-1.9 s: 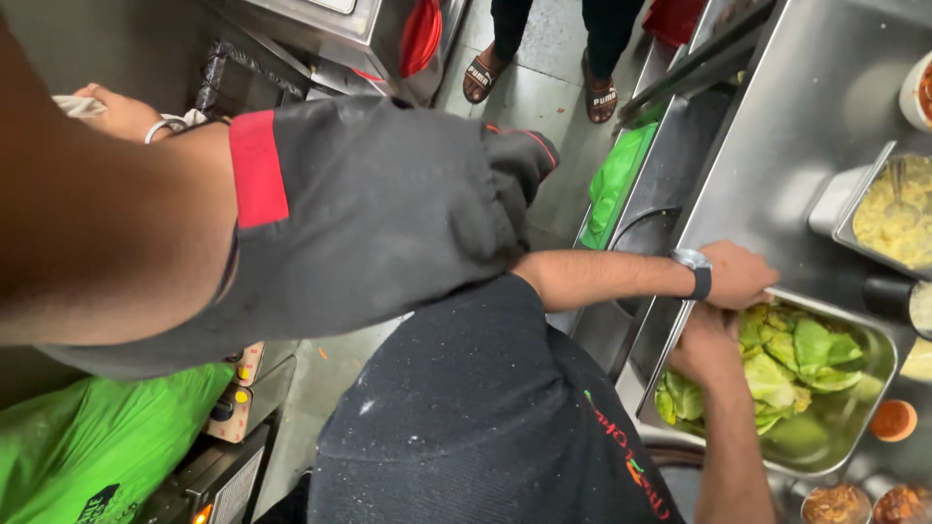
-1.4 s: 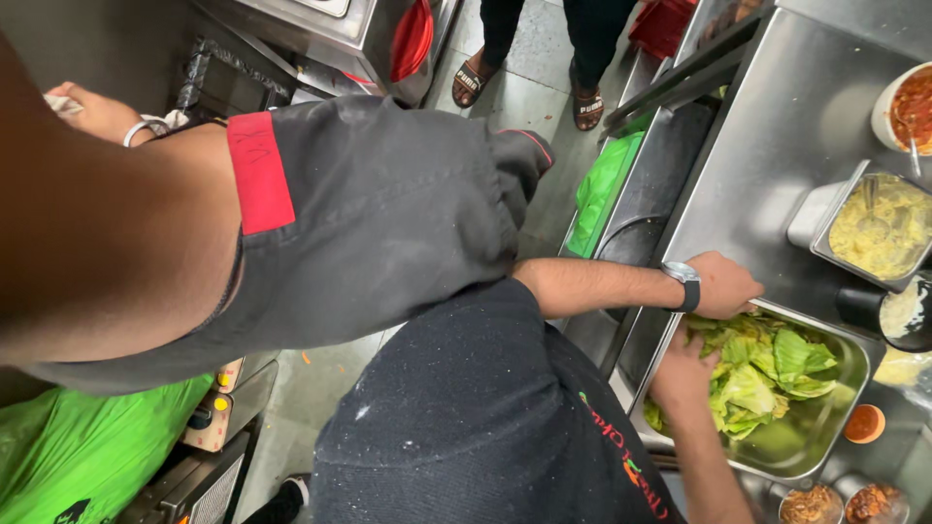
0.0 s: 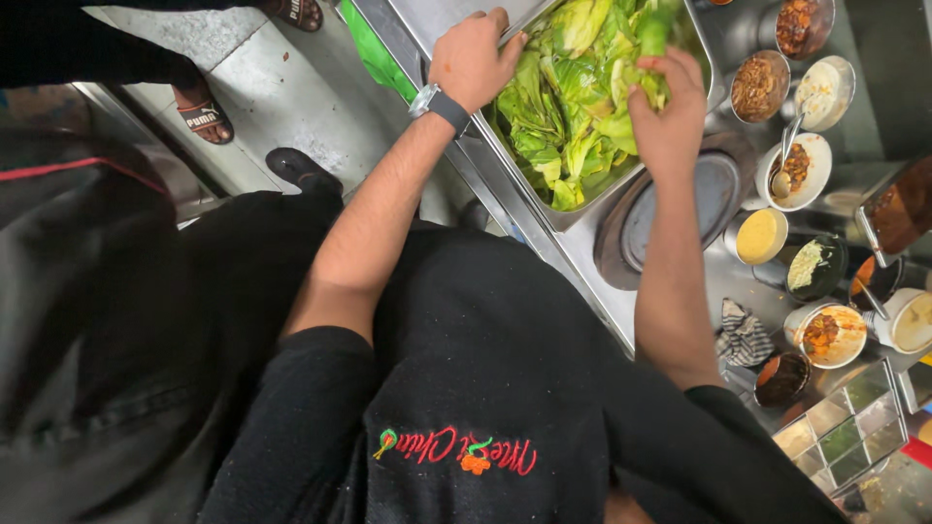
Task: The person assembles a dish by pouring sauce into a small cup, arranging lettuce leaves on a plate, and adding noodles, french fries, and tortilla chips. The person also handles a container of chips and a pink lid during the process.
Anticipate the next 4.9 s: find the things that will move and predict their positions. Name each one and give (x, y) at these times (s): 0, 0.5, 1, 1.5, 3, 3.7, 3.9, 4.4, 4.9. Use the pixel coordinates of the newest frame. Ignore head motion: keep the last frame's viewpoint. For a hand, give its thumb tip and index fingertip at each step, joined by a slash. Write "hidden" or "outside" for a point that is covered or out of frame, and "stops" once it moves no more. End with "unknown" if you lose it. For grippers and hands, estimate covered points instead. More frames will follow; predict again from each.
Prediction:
green lettuce leaf with browned edge: hidden hidden (596, 139) (602, 116) (724, 333) (740, 285) (729, 234) (681, 180) (696, 227)
left hand: (522, 34)/(497, 34) (520, 37)/(497, 35) (521, 35)/(502, 30) (596, 63)/(605, 44) (673, 301)/(681, 276) (708, 252)/(704, 236) (695, 205)/(700, 196) (622, 76)/(620, 85) (660, 135)/(659, 104)
right hand: (635, 92)/(645, 61) (544, 96)/(549, 88) (599, 74)/(608, 73) (643, 88)/(629, 80) (736, 315)/(719, 313) (670, 321)/(692, 293) (707, 261)/(736, 233) (655, 172)/(662, 163) (662, 227)/(666, 216)

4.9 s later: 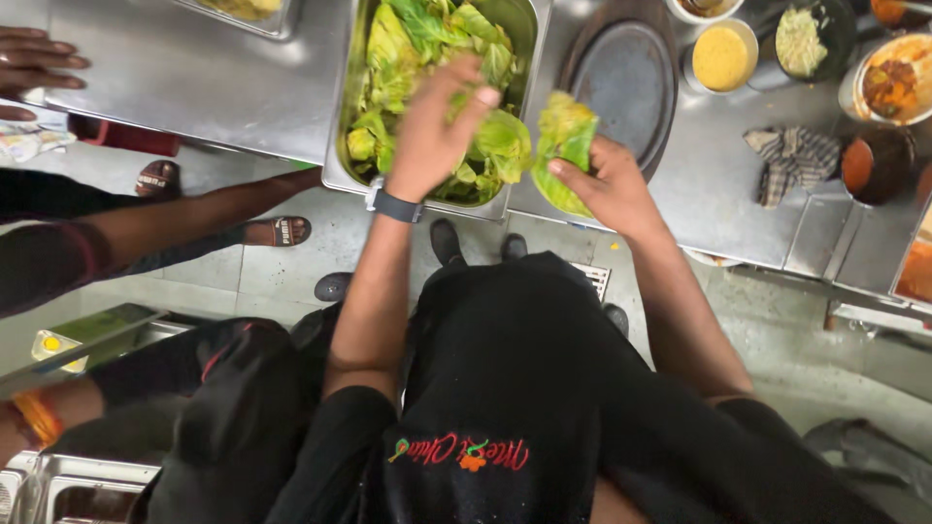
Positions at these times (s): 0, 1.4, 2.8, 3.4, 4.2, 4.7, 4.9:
green lettuce leaf with browned edge: (565, 148) (638, 159) (629, 157) stops
small pale green lettuce leaf: hidden hidden (486, 102) (513, 111) (654, 111) (666, 122) (667, 119)
left hand: (483, 98)/(463, 75) (608, 143)/(607, 134) (469, 82)/(466, 69) (493, 87)/(502, 86) (636, 128)/(630, 124) (653, 173)/(653, 160) (658, 173)/(656, 164)
right hand: (553, 162)/(553, 148) (660, 164)/(678, 135) (501, 88)/(491, 55) (533, 79)/(517, 80) (672, 103)/(675, 95) (691, 122)/(683, 121) (702, 117)/(689, 116)

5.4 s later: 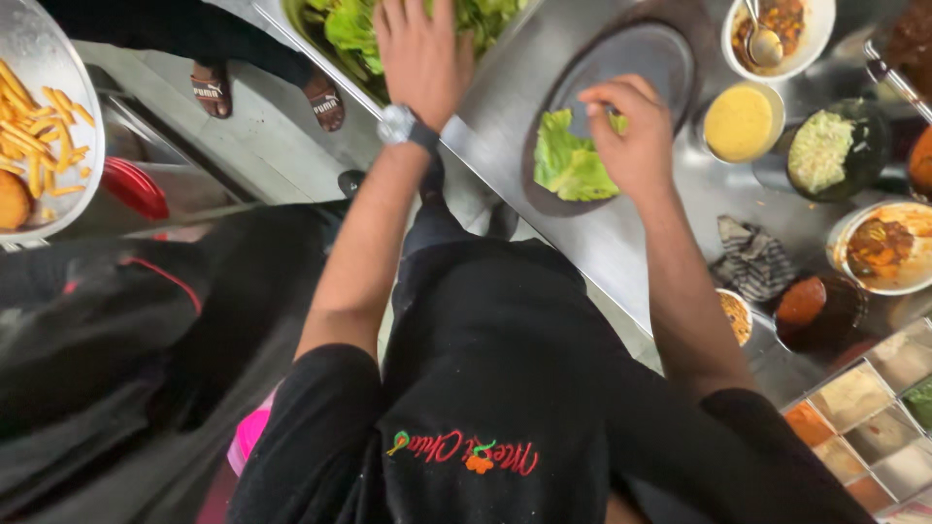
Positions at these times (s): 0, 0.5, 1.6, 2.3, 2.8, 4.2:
long green lettuce leaf: hidden outside outside (576, 128) (629, 137) (663, 113)
left hand: (466, 37)/(451, 2) outside outside (576, 93)/(570, 84) (645, 101)/(652, 80) (489, 148)/(492, 127)
right hand: (594, 106)/(589, 95) outside outside (608, 135)/(610, 121) (688, 118)/(698, 103) outside

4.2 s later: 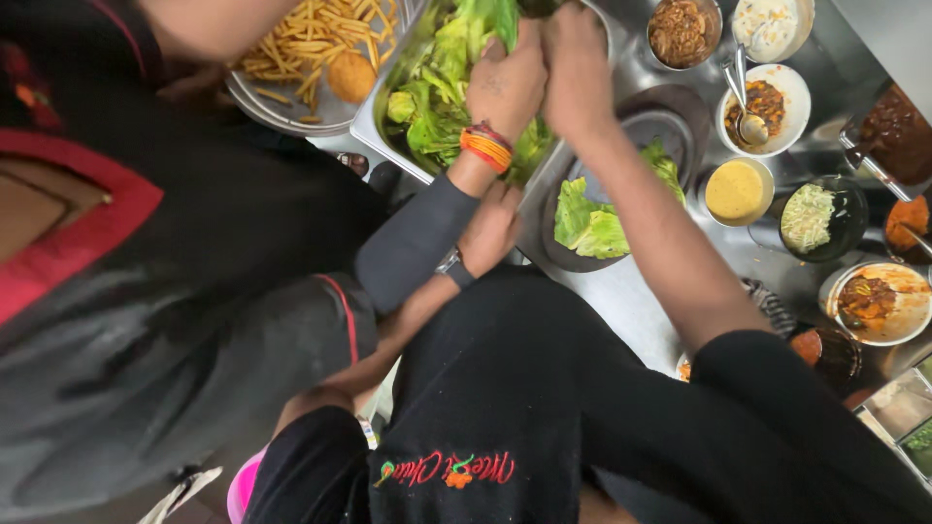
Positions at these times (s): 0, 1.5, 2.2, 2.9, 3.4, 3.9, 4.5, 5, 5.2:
broad light green lettuce leaf: hidden (535, 133) hidden hidden (505, 152) (550, 171) (650, 215) (681, 232) (670, 225)
left hand: (517, 214)/(520, 197) (504, 127)/(500, 121) (513, 139)/(502, 109) (380, 197)/(359, 137) (474, 136)/(473, 112) (544, 192)/(540, 138) (636, 219)/(607, 216) (664, 251)/(656, 246) (670, 243)/(666, 240)
right hand: (535, 82)/(537, 60) (565, 137)/(582, 92) (460, 227)/(410, 159) (374, 283)/(303, 220) (498, 164)/(490, 122) (557, 171)/(561, 148) (664, 211)/(687, 169) (694, 256)/(715, 227) (710, 245)/(725, 225)

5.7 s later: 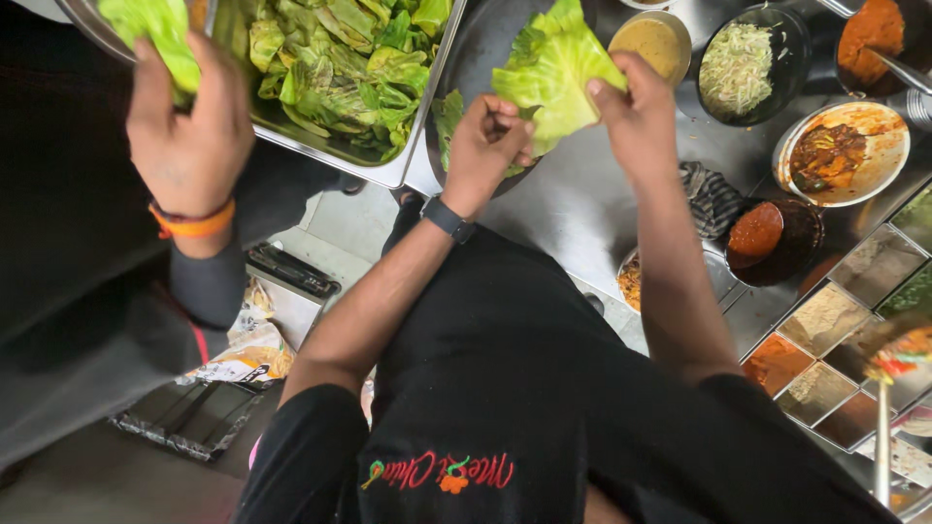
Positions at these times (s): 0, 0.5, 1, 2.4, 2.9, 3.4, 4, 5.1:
broad light green lettuce leaf: (558, 70) (545, 30) (563, 76) (547, 63) (574, 75) stops
left hand: (529, 125)/(516, 111) (537, 122)/(535, 101) (546, 53)/(548, 21) (539, 31)/(547, 7) (496, 204)/(495, 200) (420, 249)/(420, 237) (357, 276)/(356, 259) (334, 382)/(352, 373)
right hand: (590, 86)/(589, 68) (580, 17)/outside (573, 39)/(569, 16) (575, 38)/outside outside (362, 8)/outside outside (338, 388)/(330, 376)

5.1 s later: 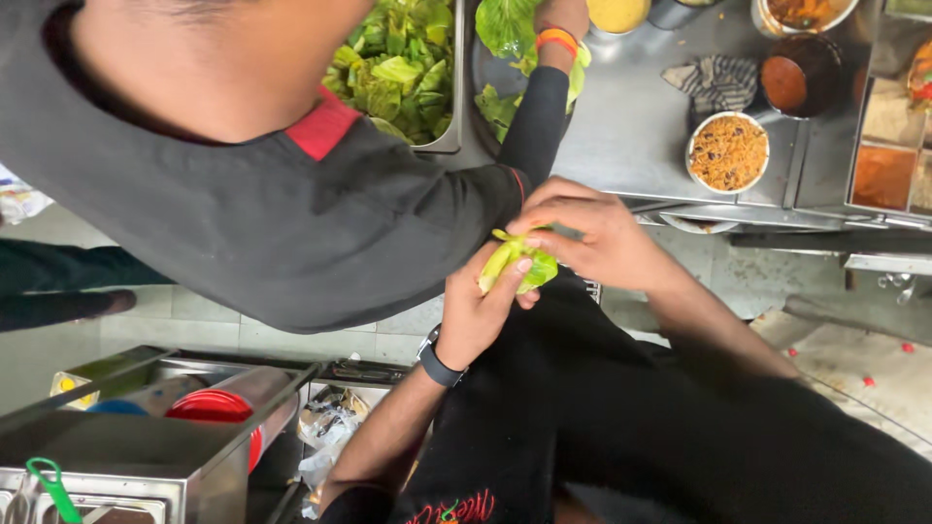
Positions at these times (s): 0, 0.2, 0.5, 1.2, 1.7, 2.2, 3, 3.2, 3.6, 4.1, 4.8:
yellow-green ribbed lettuce leaf: (521, 262) (536, 261) (551, 244) (559, 212) (574, 146) (555, 50) (534, 62) (520, 71) (555, 74) hidden hidden
left hand: (521, 261)/(528, 258) (511, 261)/(524, 251) (546, 244)/(535, 254) (535, 204)/(523, 222) (548, 158)/(548, 152) (529, 32)/(534, 38) (510, 89)/(487, 62) (516, 91)/(498, 77) (531, 80)/(520, 62) (560, 181)/(556, 174) (589, 293)/(588, 289)
right hand: (533, 241)/(524, 227) (595, 235)/(588, 230) (605, 235)/(589, 229) (581, 188)/(572, 189) (587, 130)/(579, 141) (548, 49)/(554, 35) (512, 49)/(513, 38) (496, 60)/(495, 51) (508, 47)/(501, 28) (657, 49)/(653, 32) (747, 175)/(734, 168)

